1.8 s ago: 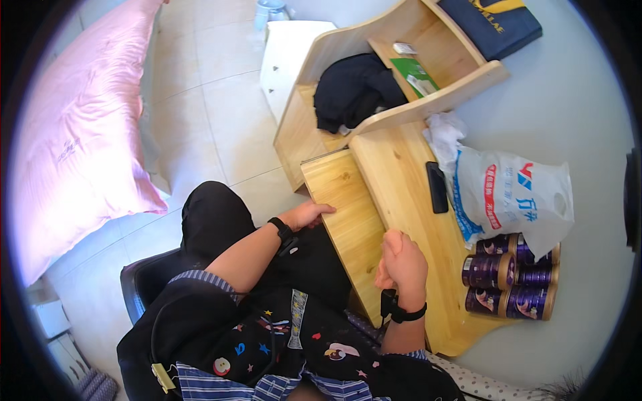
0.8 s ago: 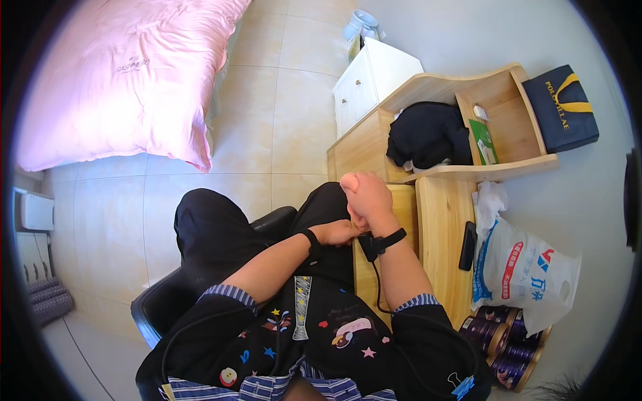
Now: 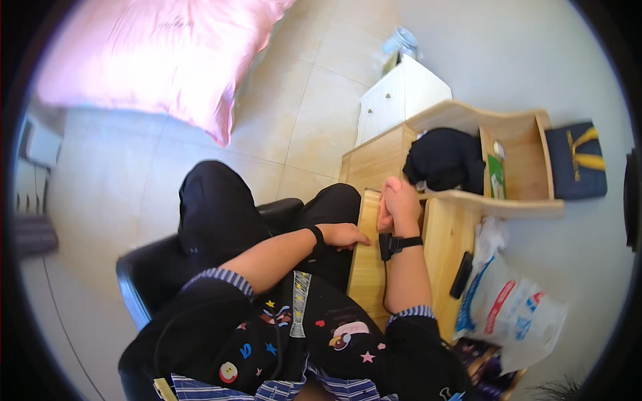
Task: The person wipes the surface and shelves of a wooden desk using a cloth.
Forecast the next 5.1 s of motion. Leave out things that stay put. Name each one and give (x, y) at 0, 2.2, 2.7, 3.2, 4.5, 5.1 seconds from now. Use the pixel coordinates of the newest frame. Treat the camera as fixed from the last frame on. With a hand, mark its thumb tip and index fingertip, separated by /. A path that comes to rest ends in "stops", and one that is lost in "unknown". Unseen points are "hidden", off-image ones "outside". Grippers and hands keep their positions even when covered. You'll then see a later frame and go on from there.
orange cloth: (388, 200) (397, 199) (397, 198) (396, 198) (375, 242) (388, 202)
wooden sliding keyboard tray: (381, 263) (382, 252) (382, 251) (381, 251) (385, 250) (377, 261)
left hand: (371, 239)/(353, 247) (371, 208)/(372, 186) stops
right hand: (386, 185)/(383, 187) (392, 187)/(398, 189) (395, 186)/(399, 189) (394, 187)/(393, 190) (371, 231)/(374, 228) (389, 188)/(393, 189)

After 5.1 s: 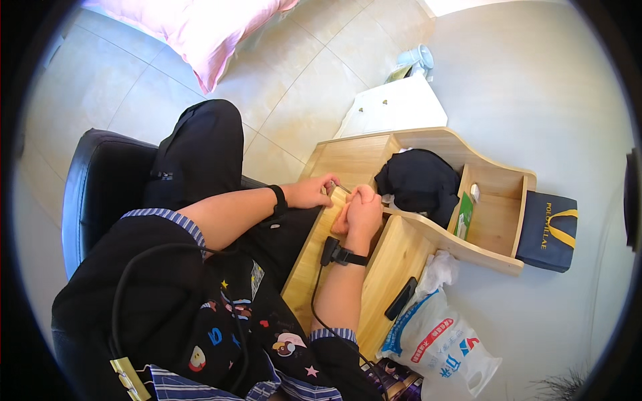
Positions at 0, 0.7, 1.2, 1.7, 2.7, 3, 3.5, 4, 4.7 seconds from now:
orange cloth: (352, 205) (342, 236) (321, 260) (363, 210) (316, 305) (341, 262) (309, 335) (261, 361) (273, 340)
wooden sliding keyboard tray: (323, 261) (328, 259) (332, 257) (322, 260) (325, 268) (320, 273) (316, 282) (315, 290) (316, 284)
left hand: (331, 204)/(339, 183) (334, 208)/(328, 215) (337, 212)/(325, 219) (335, 206)/(326, 214) (329, 211)/(318, 217) (330, 205)/(320, 210) (326, 197)/(326, 203) (322, 197)/(323, 199) (317, 205)/(319, 209)
right hand: (358, 191)/(361, 193) (349, 224)/(349, 222) (310, 260)/(335, 250) (357, 207)/(369, 208) (312, 299)/(323, 299) (337, 260)/(343, 260) (304, 333)/(314, 333) (253, 360)/(269, 358) (261, 339)/(274, 332)

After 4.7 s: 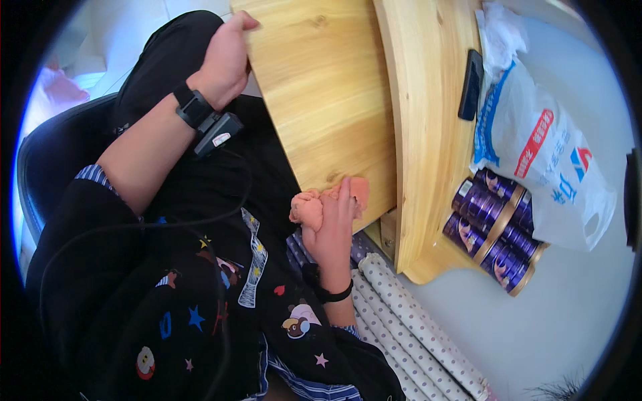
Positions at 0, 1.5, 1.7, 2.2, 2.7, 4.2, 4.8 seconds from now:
orange cloth: (323, 204) outside (265, 0) (265, 55) (307, 191) (355, 233) (299, 109)
wooden sliding keyboard tray: (327, 105) (321, 101) (321, 101) (321, 101) (324, 149) (340, 176) (327, 143)
left hand: (256, 16)/(271, 17) (110, 62)/(120, 71) (120, 55)/(130, 66) (226, 43)/(229, 61) (264, 116)/(283, 110) (285, 121)/(304, 115) (276, 119)/(290, 114)
right hand: (309, 210)/(320, 193) outside outside (270, 51)/(254, 20) (319, 201)/(341, 153) (358, 234)/(371, 223) (293, 106)/(311, 90)

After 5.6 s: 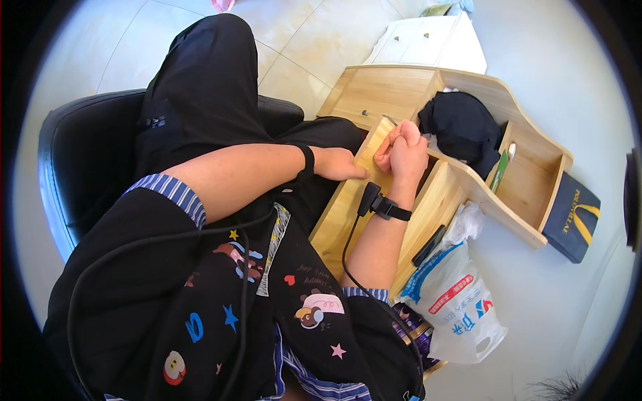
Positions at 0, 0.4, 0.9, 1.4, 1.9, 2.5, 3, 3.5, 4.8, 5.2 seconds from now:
orange cloth: (397, 141) (394, 154) (343, 257) (283, 316) (260, 331) (257, 323) (281, 260) (327, 171) (330, 145) (309, 226)
wooden sliding keyboard tray: (361, 206) (361, 209) (345, 221) (297, 267) (280, 269) (276, 263) (301, 245) (328, 241) stops
left hand: (369, 174)/(347, 177) (368, 173)/(356, 173) (304, 251)/(299, 248) (254, 302)/(238, 299) (245, 312)/(234, 312) (263, 296)/(270, 286) (273, 228)/(284, 219) (290, 174)/(310, 147) (306, 192)/(314, 178) (267, 277)/(269, 273)
right hand: (404, 138)/(406, 138) (401, 154)/(409, 152) (345, 259)/(350, 258) (285, 318)/(298, 320) (262, 332)/(274, 332) (256, 323)/(268, 319) (279, 259)/(295, 253) (331, 164)/(340, 163) (318, 147)/(343, 133) (303, 227)/(324, 219)

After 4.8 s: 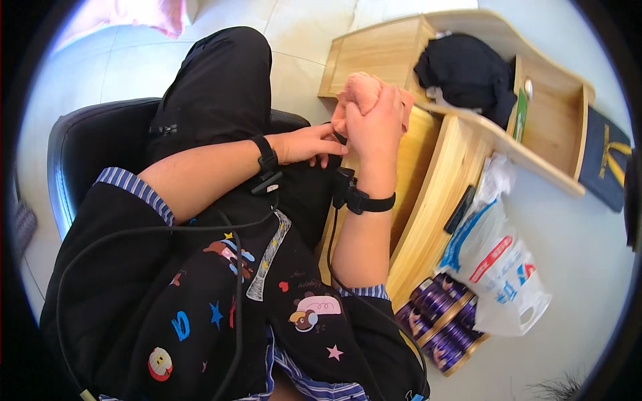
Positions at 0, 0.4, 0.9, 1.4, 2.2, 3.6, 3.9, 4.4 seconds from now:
orange cloth: (365, 98) (352, 180) (321, 289) (296, 313) (322, 288) (386, 97) (382, 97) (365, 128)
wooden sliding keyboard tray: (381, 190) (381, 190) (381, 190) (298, 231) (304, 236) (345, 181) (345, 181) (349, 204)
left hand: (345, 147)/(352, 136) (309, 241)/(310, 240) (279, 311)/(276, 302) (296, 296)/(281, 297) (294, 293)/(285, 288) (311, 147)/(298, 151) (314, 151)/(299, 153) (327, 198)/(311, 204)
right hand: (354, 100)/(377, 85) (346, 182)/(366, 173) (318, 289)/(335, 285) (295, 312)/(309, 312) (323, 288)/(336, 283) (383, 91)/(396, 83) (380, 87)/(394, 80) (361, 129)/(381, 113)

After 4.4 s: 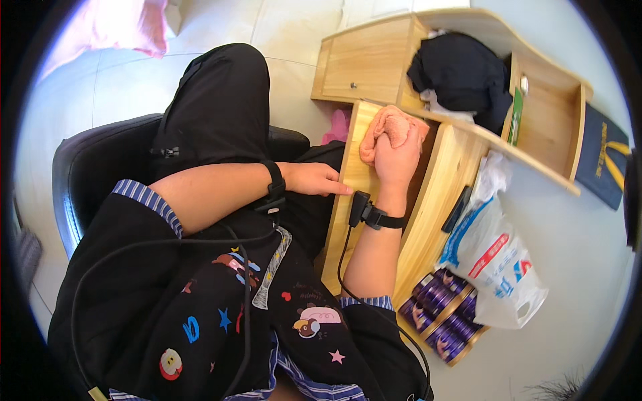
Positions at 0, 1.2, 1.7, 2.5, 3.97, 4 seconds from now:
orange cloth: (389, 129) (316, 309) (305, 313) (333, 224) (380, 129) (376, 129)
wooden sliding keyboard tray: (373, 195) (325, 246) (325, 245) (351, 212) (384, 199) (384, 199)
left hand: (351, 189)/(333, 196) (289, 278)/(274, 280) (291, 279)/(274, 281) (304, 235)/(307, 242) (339, 156)/(340, 142) (339, 159)/(339, 146)
right hand: (386, 130)/(404, 118) (317, 309)/(329, 307) (307, 313)/(321, 308) (321, 221)/(337, 208) (386, 124)/(399, 109) (385, 125)/(399, 111)

